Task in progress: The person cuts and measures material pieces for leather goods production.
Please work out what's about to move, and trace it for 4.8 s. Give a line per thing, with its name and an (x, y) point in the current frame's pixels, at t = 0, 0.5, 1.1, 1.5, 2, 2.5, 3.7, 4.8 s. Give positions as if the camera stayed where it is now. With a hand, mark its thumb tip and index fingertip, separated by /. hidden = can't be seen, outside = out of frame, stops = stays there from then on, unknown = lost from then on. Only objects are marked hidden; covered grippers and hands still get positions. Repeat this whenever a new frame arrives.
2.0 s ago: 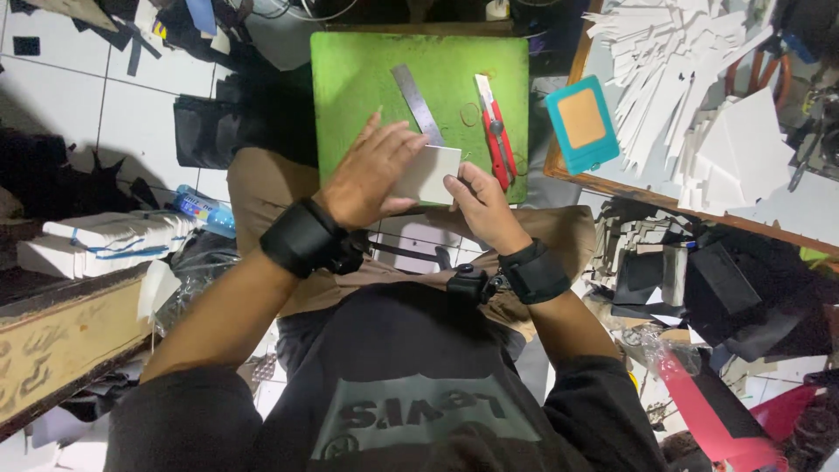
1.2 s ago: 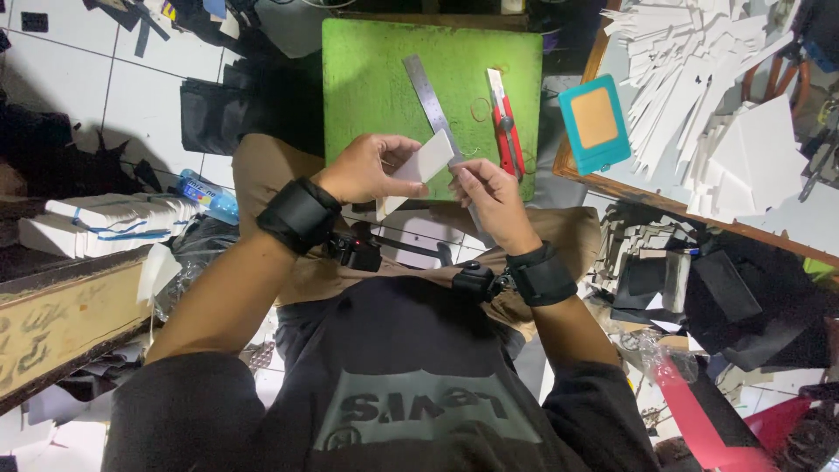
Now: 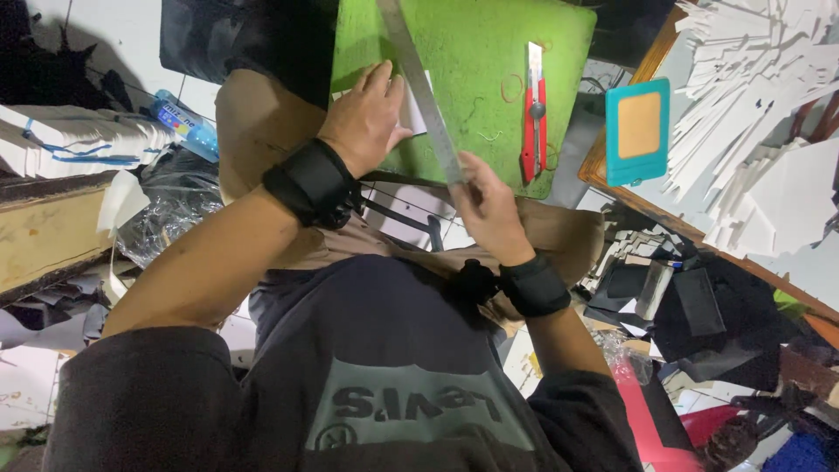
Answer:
steel ruler: (425, 98) (413, 112) (415, 114) stops
right hand: (454, 189)/(460, 154) (427, 225)/(434, 164) stops

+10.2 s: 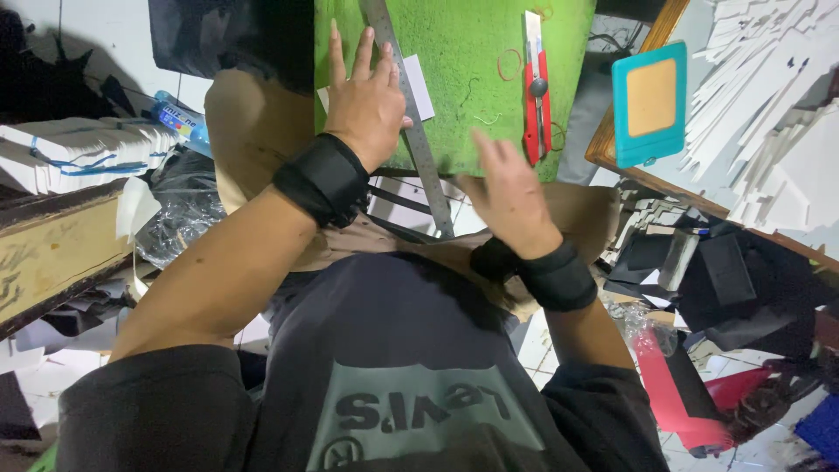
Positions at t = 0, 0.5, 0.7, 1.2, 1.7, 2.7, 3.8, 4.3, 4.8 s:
red utility knife: (536, 88) (533, 81) (532, 82) (438, 107) (423, 101) (444, 154) (427, 98) (455, 160) (429, 81)
left hand: (408, 122)/(390, 68) (406, 120)/(390, 75) (405, 119)/(391, 80) (398, 107)/(390, 99) (401, 112)/(387, 94) (405, 112)/(392, 69) (399, 102)/(388, 98) (409, 110)/(396, 72) (405, 111)/(391, 93)
right hand: (460, 184)/(472, 130) (513, 119)/(547, 67) (524, 118)/(551, 70) (449, 139)/(452, 84) (436, 128)/(434, 76) (457, 192)/(450, 140) (438, 126)/(430, 74) (466, 193)/(459, 142) (438, 115)/(433, 58)

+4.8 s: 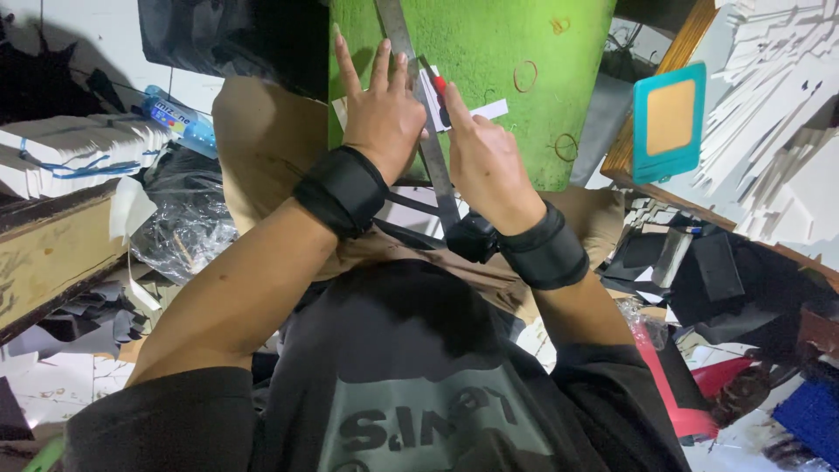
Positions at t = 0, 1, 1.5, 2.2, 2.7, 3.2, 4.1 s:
red utility knife: (450, 108) (452, 112) (468, 179) (448, 117) (473, 191) (448, 113) (472, 157)
left hand: (418, 129)/(404, 110) (420, 136)/(407, 113) (422, 131)/(410, 89) (418, 137)/(406, 114) (423, 132)/(408, 82) (419, 137)/(403, 111) (415, 142)/(404, 82)
right hand: (455, 138)/(453, 83) (461, 144)/(458, 90) (473, 215)/(469, 161) (455, 145)/(453, 89) (483, 221)/(476, 170) (457, 144)/(454, 88) (448, 210)/(478, 137)

